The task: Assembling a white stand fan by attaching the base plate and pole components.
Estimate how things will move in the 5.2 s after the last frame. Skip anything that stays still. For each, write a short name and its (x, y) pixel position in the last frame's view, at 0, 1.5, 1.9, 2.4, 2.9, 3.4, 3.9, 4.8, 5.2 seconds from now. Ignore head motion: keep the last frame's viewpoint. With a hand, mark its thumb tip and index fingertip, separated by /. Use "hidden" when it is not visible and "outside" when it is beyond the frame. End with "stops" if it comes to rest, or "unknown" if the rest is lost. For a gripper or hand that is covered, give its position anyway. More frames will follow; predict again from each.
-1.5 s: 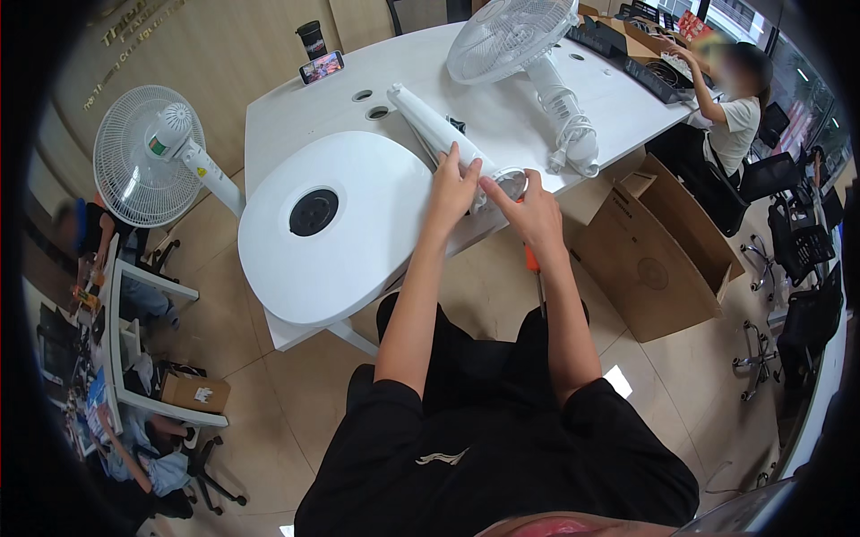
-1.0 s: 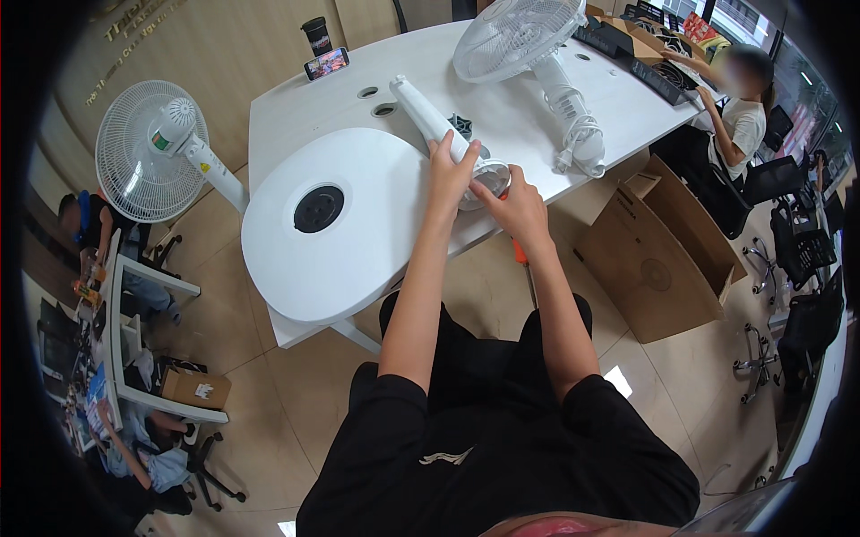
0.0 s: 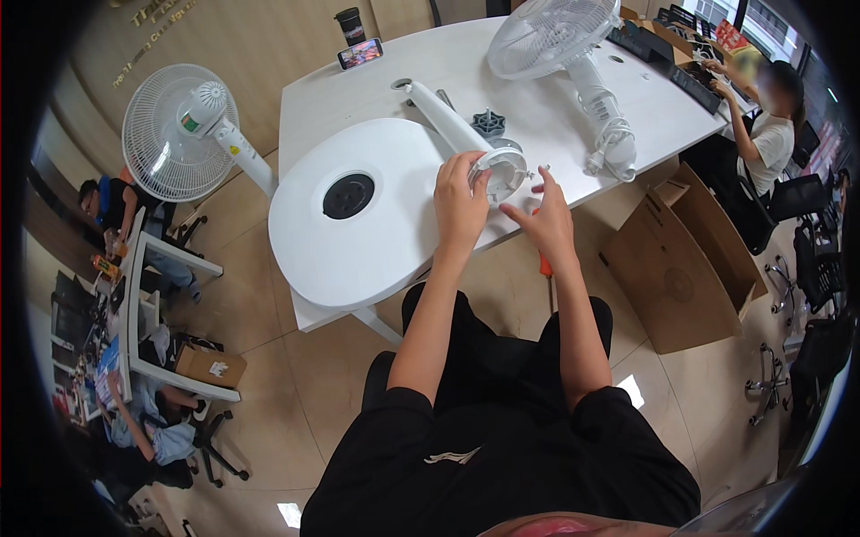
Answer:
orange and blue screwdriver: (546, 264) (577, 248) (490, 232) (375, 199) (362, 194) (361, 195) (369, 196) stops
fan head with rear grille and control column: (575, 62) (575, 62) (575, 62) (575, 62) (575, 62) (575, 62) (575, 62) (574, 66) (601, 82)
round Toshiba front grille: (546, 28) (546, 28) (546, 28) (546, 28) (546, 28) (546, 28) (546, 28) (540, 35) (570, 45)
left hand: (487, 172)/(479, 156) (541, 245)/(534, 221) (461, 252)/(468, 227) (337, 237)/(322, 220) (352, 241)/(338, 224) (363, 241)/(348, 220) (500, 229)/(500, 213) (593, 193)/(579, 162) (601, 202)/(587, 169)
right hand: (505, 206)/(541, 171) (586, 173)/(580, 179) (531, 203)/(535, 186) (389, 210)/(396, 188) (379, 207)/(378, 186) (382, 217)/(377, 186) (546, 165)/(553, 152) (570, 86)/(582, 93) (607, 115)/(608, 122)

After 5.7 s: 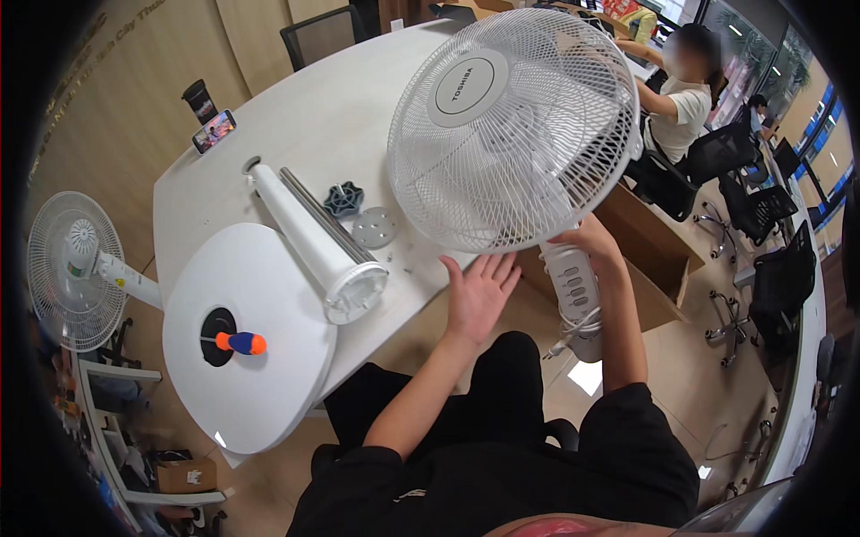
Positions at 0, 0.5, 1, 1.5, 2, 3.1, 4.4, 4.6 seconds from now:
fan head with rear grille and control column: (540, 175) (627, 280) (599, 397) (534, 422) (503, 412) (513, 421) stops
round Toshiba front grille: (494, 114) (607, 195) (578, 357) (521, 411) (472, 399) (497, 410) stops
left hand: (446, 256)/(496, 243) (446, 278)/(513, 252) (425, 307)/(485, 296) (398, 422)/(415, 394) (374, 432)/(386, 412) (432, 351)/(412, 328) (410, 357)/(405, 334) (379, 374)/(396, 368)
right hand: (550, 239)/(545, 224) (641, 337)/(638, 313) (633, 399)/(628, 377) (582, 418)/(577, 398) (561, 412)/(562, 393) (593, 327)/(590, 342) (612, 350)/(593, 343) (606, 364)/(602, 335)

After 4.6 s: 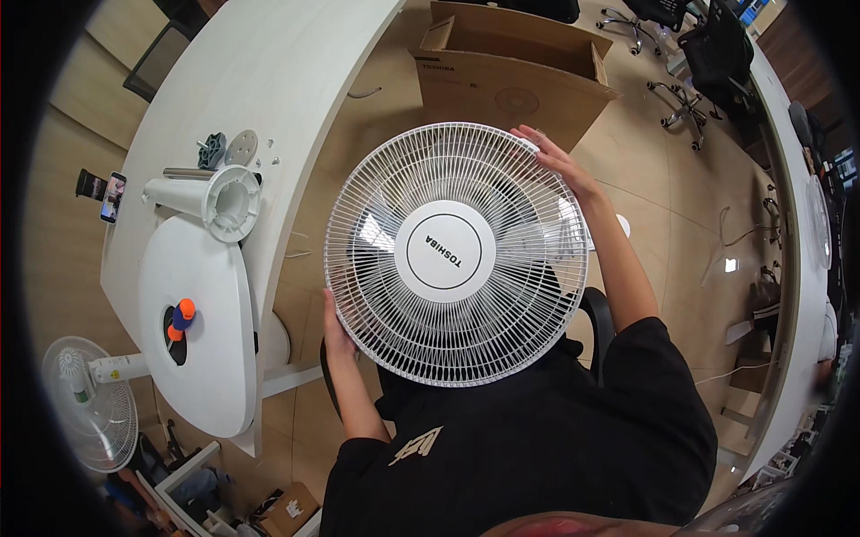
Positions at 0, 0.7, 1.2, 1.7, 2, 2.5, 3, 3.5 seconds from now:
fan head with rear grille and control column: (474, 255) (473, 257) (466, 259) (461, 272) (461, 272) (461, 272) (461, 272) (448, 253)
round Toshiba front grille: (447, 251) (444, 255) (433, 254) (484, 234) (472, 103) (427, 151) (351, 63) (325, 33)
left hand: (326, 285)/(344, 273) (325, 289)/(344, 275) (310, 290)/(331, 270) (302, 275)/(299, 241) (327, 374)/(199, 278) (257, 259)/(241, 263) (348, 276)/(299, 243) (398, 294)/(373, 266)
right hand: (534, 150)/(520, 130) (534, 155)/(521, 134) (540, 139)/(522, 113) (636, 107)/(596, 97) (751, 65)/(686, 31) (598, 136)/(567, 108) (487, 69)/(478, 53) (393, 28)/(394, 22)

